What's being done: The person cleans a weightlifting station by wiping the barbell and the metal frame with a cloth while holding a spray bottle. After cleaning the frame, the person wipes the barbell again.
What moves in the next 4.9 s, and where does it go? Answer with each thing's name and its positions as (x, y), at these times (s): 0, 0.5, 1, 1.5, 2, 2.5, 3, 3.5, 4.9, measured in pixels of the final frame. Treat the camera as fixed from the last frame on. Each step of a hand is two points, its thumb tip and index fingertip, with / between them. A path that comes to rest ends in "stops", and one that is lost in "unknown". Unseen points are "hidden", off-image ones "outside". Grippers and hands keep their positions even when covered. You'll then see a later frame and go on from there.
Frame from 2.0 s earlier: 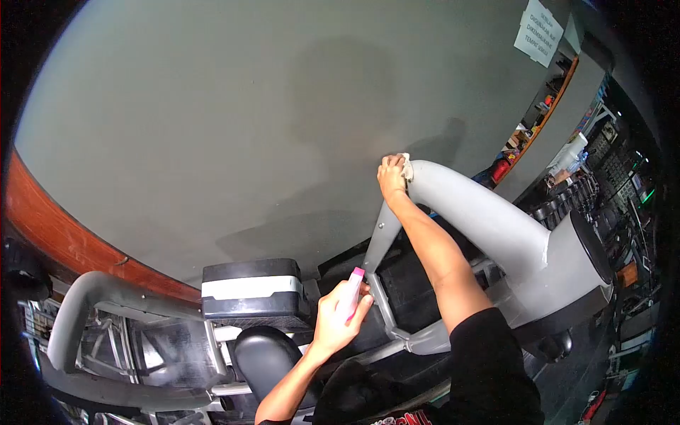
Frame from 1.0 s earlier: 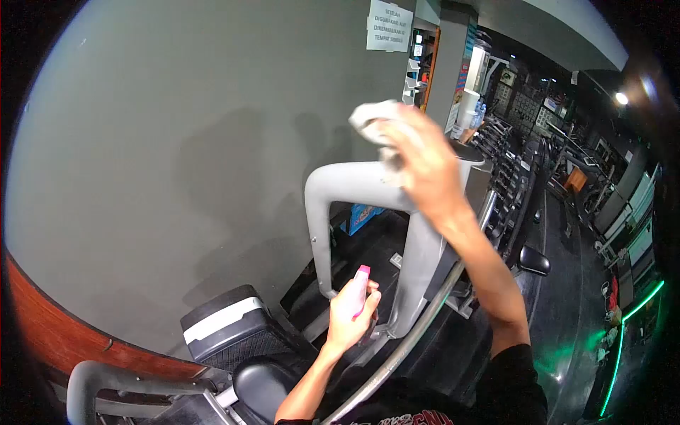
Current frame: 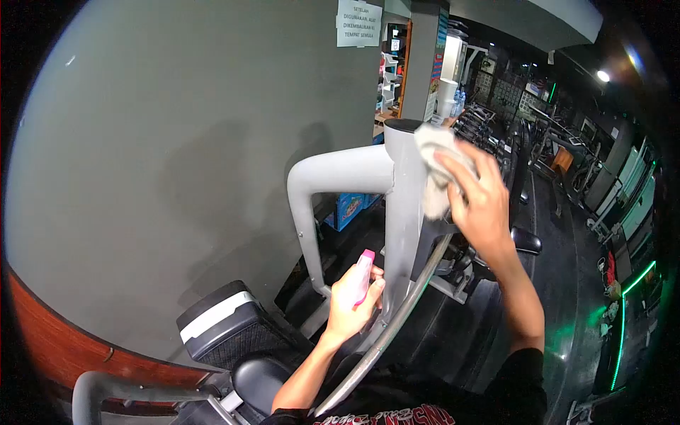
spray bottle with pink nozzle: (361, 279) (352, 279) (354, 276) (356, 279) (359, 277) (350, 272) (361, 276) (357, 279) (343, 270)
off-white cleaning cloth: (437, 161) (428, 196) (424, 210) (433, 198) (432, 172) (419, 240) (436, 167) (408, 236) (439, 148)
left hand: (383, 278)/(380, 268) (374, 275)/(371, 266) (375, 275)/(372, 263) (377, 278)/(374, 269) (379, 277)/(377, 268) (373, 274)/(371, 264) (384, 278)/(382, 266) (381, 281)/(379, 265) (365, 269)/(363, 259)
right hand: (455, 184)/(441, 155) (430, 223)/(427, 205) (440, 222)/(428, 204) (433, 221)/(431, 205) (449, 185)/(429, 155) (431, 255)/(427, 249) (431, 197)/(428, 173) (424, 242)/(409, 231) (451, 166)/(440, 133)

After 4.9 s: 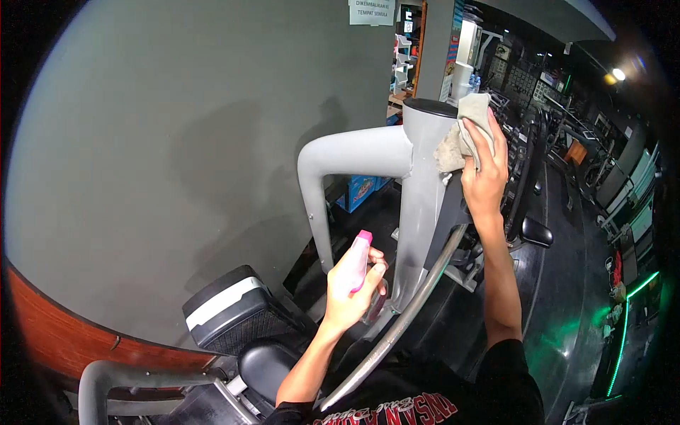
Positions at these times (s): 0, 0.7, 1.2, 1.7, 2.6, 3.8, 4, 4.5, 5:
spray bottle with pink nozzle: (358, 262) (365, 268) (371, 269) (361, 264) (365, 267) (359, 265) (359, 265) (367, 269) (358, 261)
off-white cleaning cloth: (464, 133) (441, 190) (430, 183) (437, 139) (419, 111) (415, 124) (412, 172) (377, 147) (405, 175)
left hand: (382, 262)/(380, 251) (388, 269)/(385, 253) (393, 273)/(390, 254) (386, 265)/(382, 250) (387, 271)/(384, 255) (383, 264)/(381, 251) (383, 266)/(381, 252) (391, 271)/(388, 257) (384, 262)/(381, 250)
right hand: (476, 153)/(467, 117) (450, 216)/(437, 201) (441, 213)/(424, 192) (432, 171)/(431, 147) (432, 135)/(417, 112) (424, 154)/(418, 138) (419, 198)/(415, 183) (398, 169)/(382, 159) (415, 202)/(411, 192)

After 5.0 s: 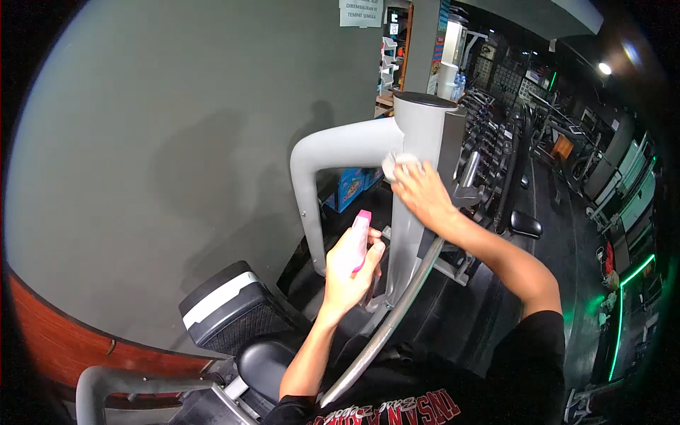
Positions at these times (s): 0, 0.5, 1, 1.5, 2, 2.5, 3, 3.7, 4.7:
off-white cleaning cloth: (396, 165) (375, 107) (393, 128) (392, 194) (406, 132) (446, 84) (379, 108) (425, 92) (349, 107)
right hand: (407, 190)/(403, 180) (377, 107)/(370, 99) (396, 155)/(393, 140) (400, 212)/(392, 202) (420, 155)/(405, 140) (454, 104)/(440, 78) (379, 95)/(372, 84) (437, 97)/(428, 81) (362, 102)/(350, 96)

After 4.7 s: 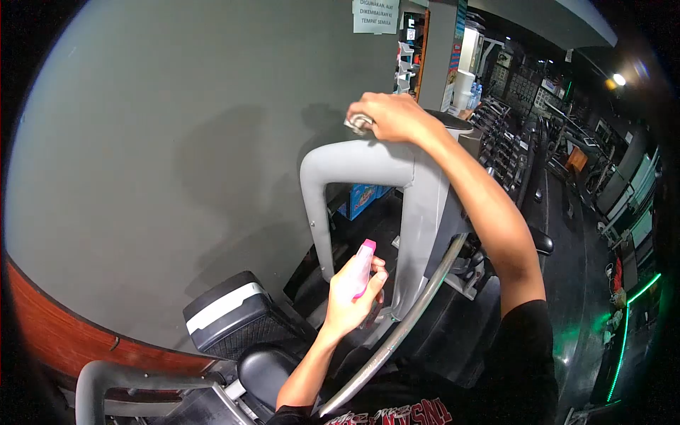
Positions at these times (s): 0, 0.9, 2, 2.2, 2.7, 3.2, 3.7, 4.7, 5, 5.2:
spray bottle with pink nozzle: (362, 270) (368, 273) (321, 262) (303, 261) (300, 265) (307, 262) (371, 268) (389, 303) stops
off-white cleaning cloth: (359, 122) (397, 111) (342, 139) (331, 145) (313, 163) (292, 197) (351, 172) (486, 309) (491, 315) (487, 316)
left hand: (385, 271)/(381, 257) (390, 274)/(387, 263) (340, 257)/(335, 249) (321, 254)/(316, 248) (317, 257)/(311, 252) (325, 254)/(319, 249) (391, 267)/(384, 259) (404, 303)/(399, 300) (408, 313)/(399, 312) (408, 308)/(400, 307)
right hand: (372, 117)/(360, 110) (408, 115)/(396, 100) (325, 150)/(321, 142) (312, 153)/(309, 145) (303, 178)/(298, 171) (297, 199)/(288, 198) (351, 166)/(337, 150) (502, 307)/(504, 292) (506, 312)/(508, 298) (501, 313)/(502, 300)

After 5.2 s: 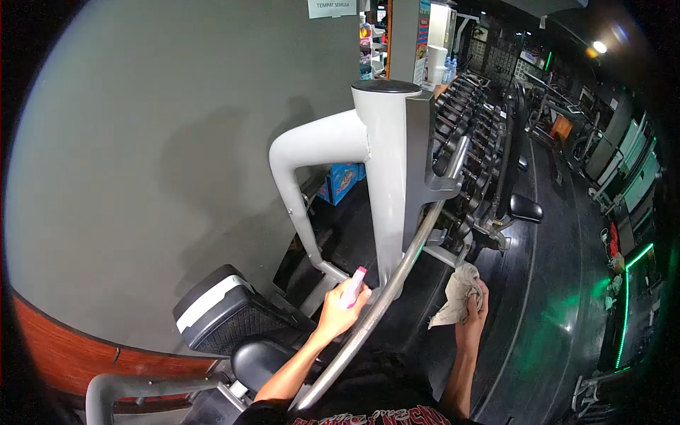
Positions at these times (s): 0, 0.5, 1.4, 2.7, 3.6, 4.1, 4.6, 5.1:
spray bottle with pink nozzle: (354, 289) (302, 247) (312, 259) (318, 260) stops
off-white cleaning cloth: (459, 294) (443, 275) (421, 110) (348, 219) (357, 237) (369, 179) (341, 194) (383, 268)
left hand: (370, 290)/(363, 289) (318, 233)/(317, 235) (327, 248)/(325, 245) (335, 254)/(330, 248) (332, 255)/(328, 249) (341, 259)/(337, 253) (332, 254)/(329, 249) (334, 257)/(330, 253)
right hand: (474, 291)/(475, 277) (459, 269)/(459, 254) (425, 142)/(408, 115) (369, 219)/(350, 217) (366, 233)/(355, 230) (371, 209)/(365, 199) (361, 204)/(346, 196) (385, 269)/(382, 271)

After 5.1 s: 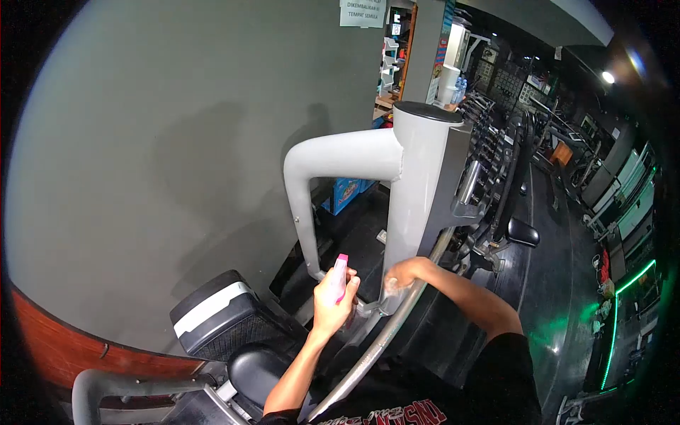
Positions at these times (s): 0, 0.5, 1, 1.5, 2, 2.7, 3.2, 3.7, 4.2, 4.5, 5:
spray bottle with pink nozzle: (339, 279) (345, 279) (350, 281) (351, 280) (346, 281) (349, 286) (344, 283) (349, 287) (341, 284) (342, 283) (354, 286)
off-white cleaning cloth: (392, 285) (423, 152) (386, 239) (422, 142) (391, 243) (425, 156) (416, 224) (450, 141) (401, 113) (392, 99) (377, 104)
left hand: (356, 275)/(353, 270) (363, 277)/(359, 270) (367, 279)/(365, 270) (371, 277)/(366, 271) (366, 278)/(360, 270) (371, 284)/(368, 277) (364, 279)/(360, 272) (370, 282)/(367, 276) (363, 277)/(360, 271) (361, 276)/(358, 270) (374, 282)/(371, 275)
right hand: (394, 286)/(391, 287) (418, 190)/(409, 182) (393, 264)/(389, 264) (419, 177)/(407, 172) (400, 270)/(398, 272) (442, 183)/(421, 164) (427, 244)/(416, 234) (457, 176)/(443, 160) (424, 144)/(412, 133) (403, 122)/(394, 111) (373, 131)/(372, 121)

